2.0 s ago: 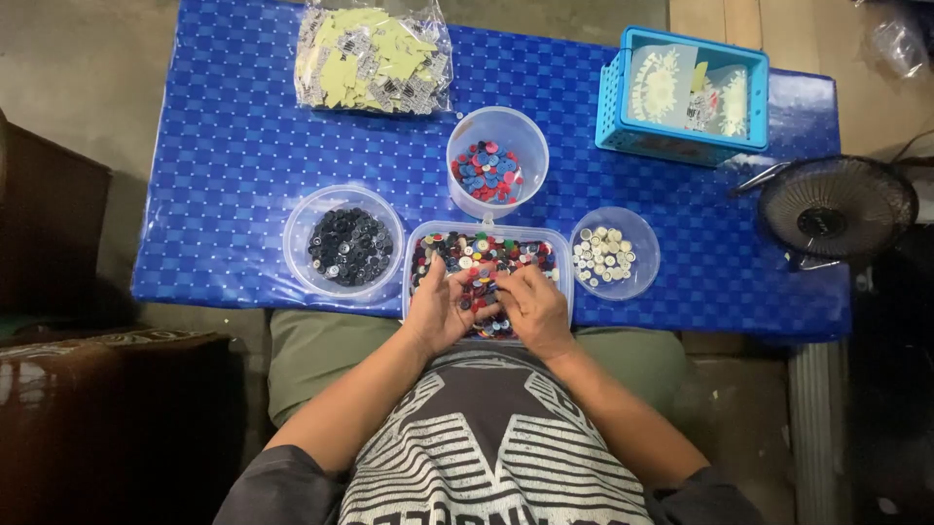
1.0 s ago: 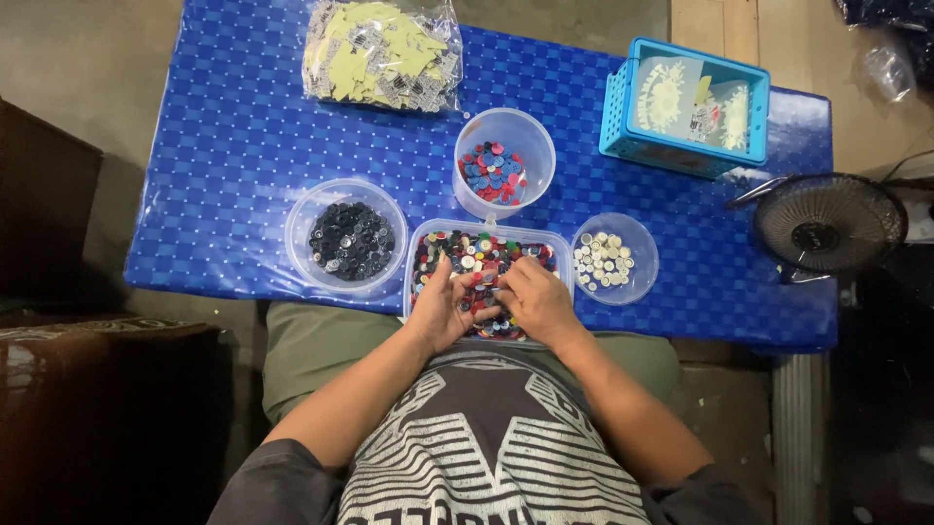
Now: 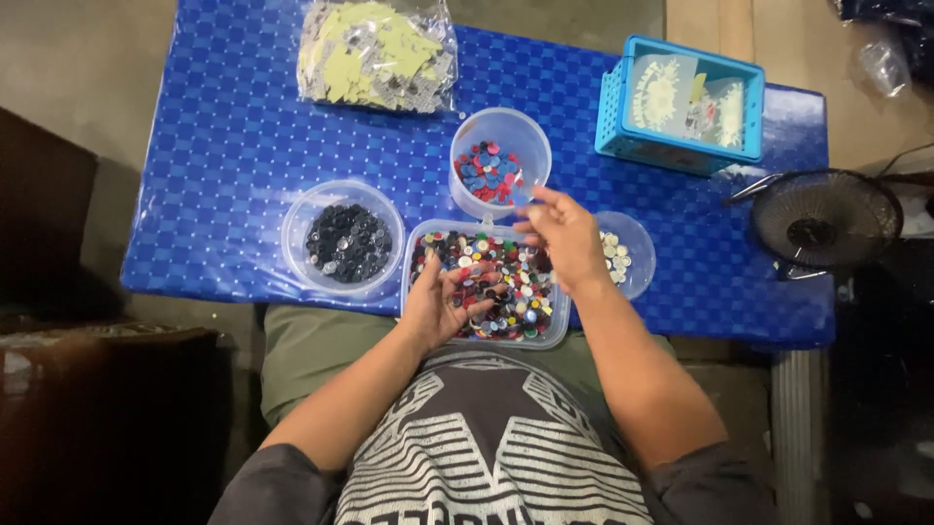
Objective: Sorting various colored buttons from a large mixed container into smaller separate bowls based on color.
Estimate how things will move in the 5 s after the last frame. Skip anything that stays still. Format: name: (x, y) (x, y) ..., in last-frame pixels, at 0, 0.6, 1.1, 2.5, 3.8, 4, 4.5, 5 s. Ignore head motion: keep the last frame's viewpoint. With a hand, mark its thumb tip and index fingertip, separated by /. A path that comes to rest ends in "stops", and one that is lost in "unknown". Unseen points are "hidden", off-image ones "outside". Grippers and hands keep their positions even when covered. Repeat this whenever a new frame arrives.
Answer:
tall clear tub of red and blue buttons: (499, 162) (499, 162) (499, 162) (499, 162) (499, 162) (499, 162) (499, 162) (502, 141)
right hand: (534, 213)/(533, 192) (515, 262)/(493, 276) (522, 271)/(495, 271) (540, 148)/(537, 138) (491, 160)/(493, 156) (499, 162)/(502, 160) (497, 136)/(497, 141) (514, 145)/(532, 114)

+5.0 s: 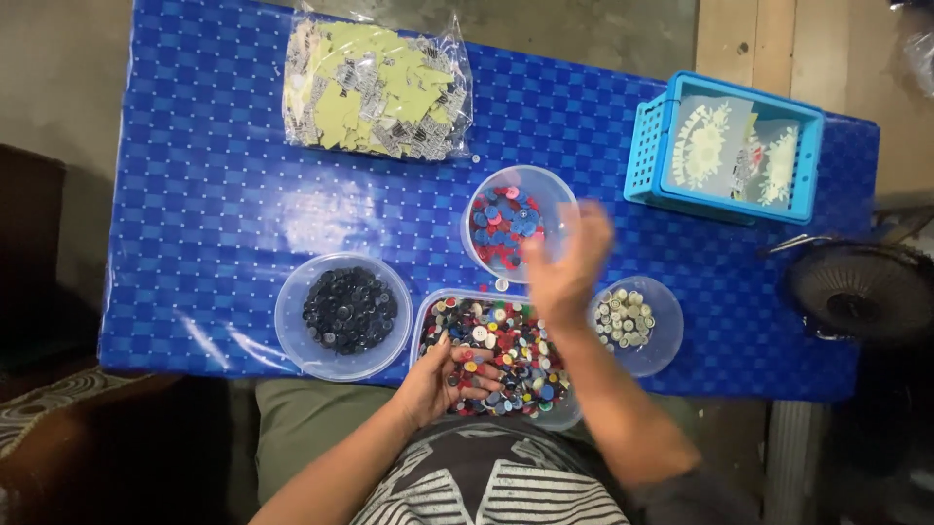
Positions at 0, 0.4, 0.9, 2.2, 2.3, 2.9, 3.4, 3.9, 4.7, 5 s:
tall clear tub of red and blue buttons: (520, 223) (519, 249) (549, 244) stops
right hand: (534, 232)/(558, 206) (554, 277)/(559, 261) (531, 249)/(531, 239) (532, 252)/(517, 259) (529, 257)/(522, 269) (526, 288)/(531, 300) (547, 291)/(538, 305) (565, 303)/(552, 304) (558, 261)/(551, 255) (566, 250)/(554, 248)

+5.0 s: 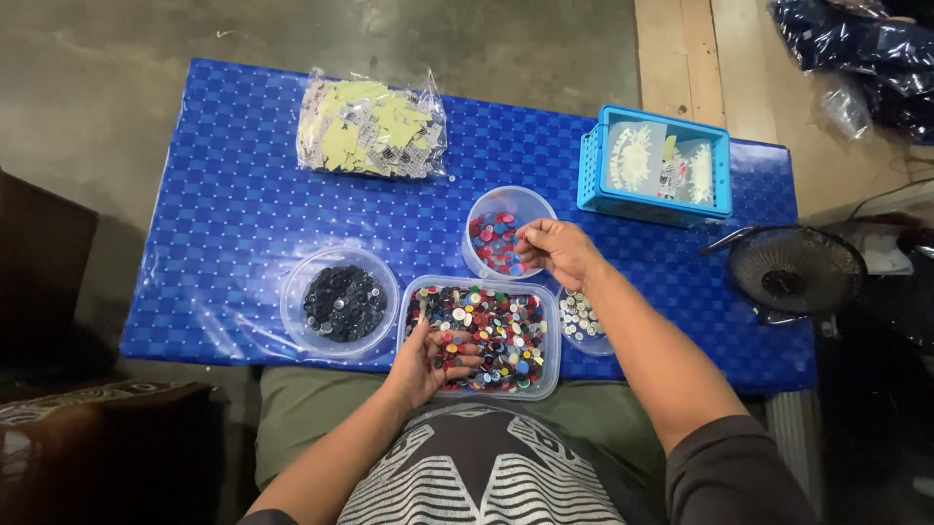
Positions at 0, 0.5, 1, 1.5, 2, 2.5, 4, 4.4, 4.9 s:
handful of mixed colored buttons: (447, 356) (447, 351) (448, 354) (447, 362) (446, 366) (445, 365) (476, 359) (474, 349) (459, 356)
left hand: (421, 315)/(469, 334) (417, 312)/(468, 332) (429, 319)/(472, 344) (427, 330)/(470, 355) (426, 335)/(468, 359) (426, 331)/(469, 357) (433, 320)/(495, 326) (433, 319)/(489, 322) (416, 323)/(475, 332)
right hand: (526, 232)/(517, 232) (519, 247)/(511, 245) (521, 234)/(516, 238) (530, 273)/(520, 282) (521, 281)/(513, 291) (510, 273)/(505, 290) (488, 370)/(486, 363) (469, 373)/(475, 366) (476, 342)/(471, 341)

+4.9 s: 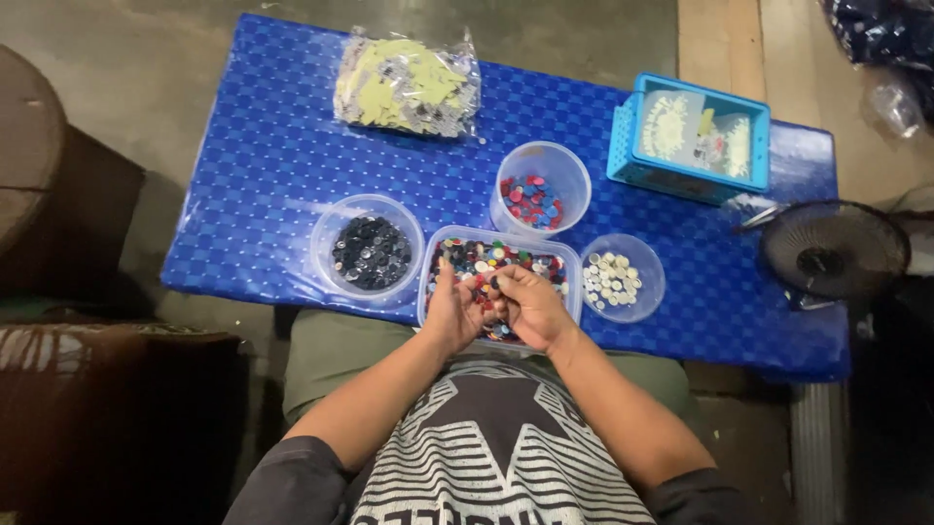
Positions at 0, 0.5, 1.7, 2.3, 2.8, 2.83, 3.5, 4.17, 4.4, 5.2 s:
left hand: (442, 261)/(497, 275) (437, 259)/(498, 270) (461, 264)/(515, 282) (449, 265)/(503, 278) (448, 262)/(504, 273) (447, 262)/(502, 272) (448, 263)/(503, 273) (447, 267)/(500, 273) (442, 269)/(497, 278) (441, 259)/(504, 270)
right hand: (498, 279)/(493, 278) (495, 278)/(492, 271) (522, 262)/(517, 268) (502, 290)/(506, 288) (527, 241)/(527, 229) (516, 256)/(516, 246) (511, 267)/(508, 271) (489, 282)/(495, 289) (483, 273)/(482, 277) (505, 295)/(504, 286)

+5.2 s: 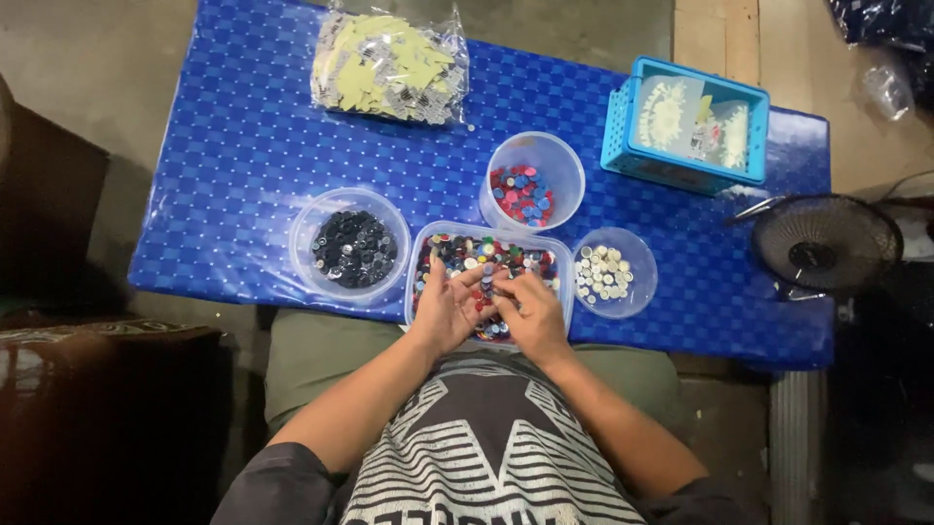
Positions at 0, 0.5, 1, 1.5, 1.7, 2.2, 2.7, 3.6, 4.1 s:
left hand: (427, 256)/(493, 267) (434, 266)/(494, 273) (438, 268)/(485, 275) (444, 264)/(494, 275) (439, 264)/(491, 274) (436, 263)/(485, 272) (442, 263)/(494, 279) stops
right hand: (494, 295)/(493, 285) (506, 283)/(503, 291) (501, 295)/(490, 289) (502, 285)/(498, 290) (468, 266)/(465, 265) (478, 297)/(477, 287) (490, 299)/(494, 298) (531, 218)/(535, 201) (486, 292)/(500, 296)

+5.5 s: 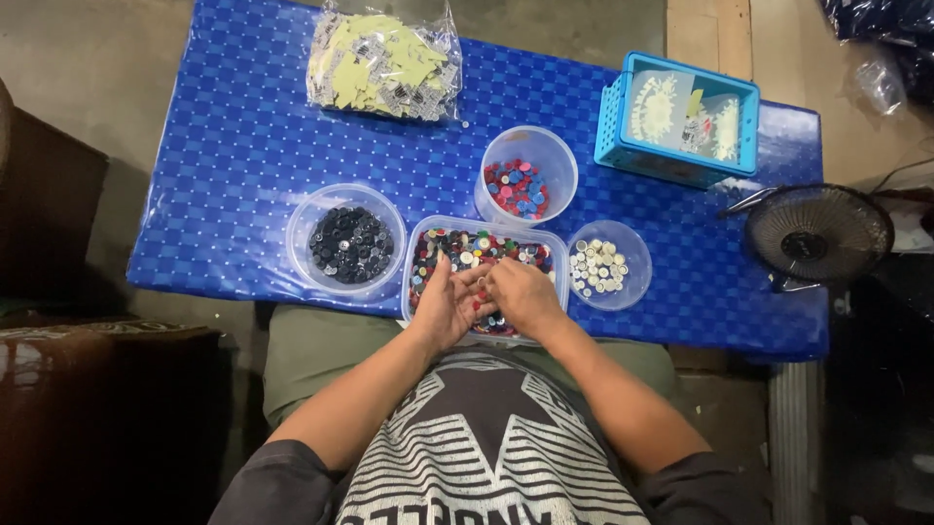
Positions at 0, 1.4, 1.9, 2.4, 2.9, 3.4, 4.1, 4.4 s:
left hand: (437, 256)/(491, 266) (429, 255)/(483, 262) (435, 255)/(484, 267) (472, 269)/(471, 251) (478, 315)/(464, 275) (467, 283)/(466, 273) (494, 285)/(499, 271) (462, 271)/(467, 260)
right hand: (486, 282)/(496, 285) (482, 283)/(489, 284) (507, 273)/(509, 274) (554, 217)/(555, 197) (509, 309)/(514, 289) (508, 288)/(506, 274) (528, 278)/(523, 276) (530, 279)/(524, 274)

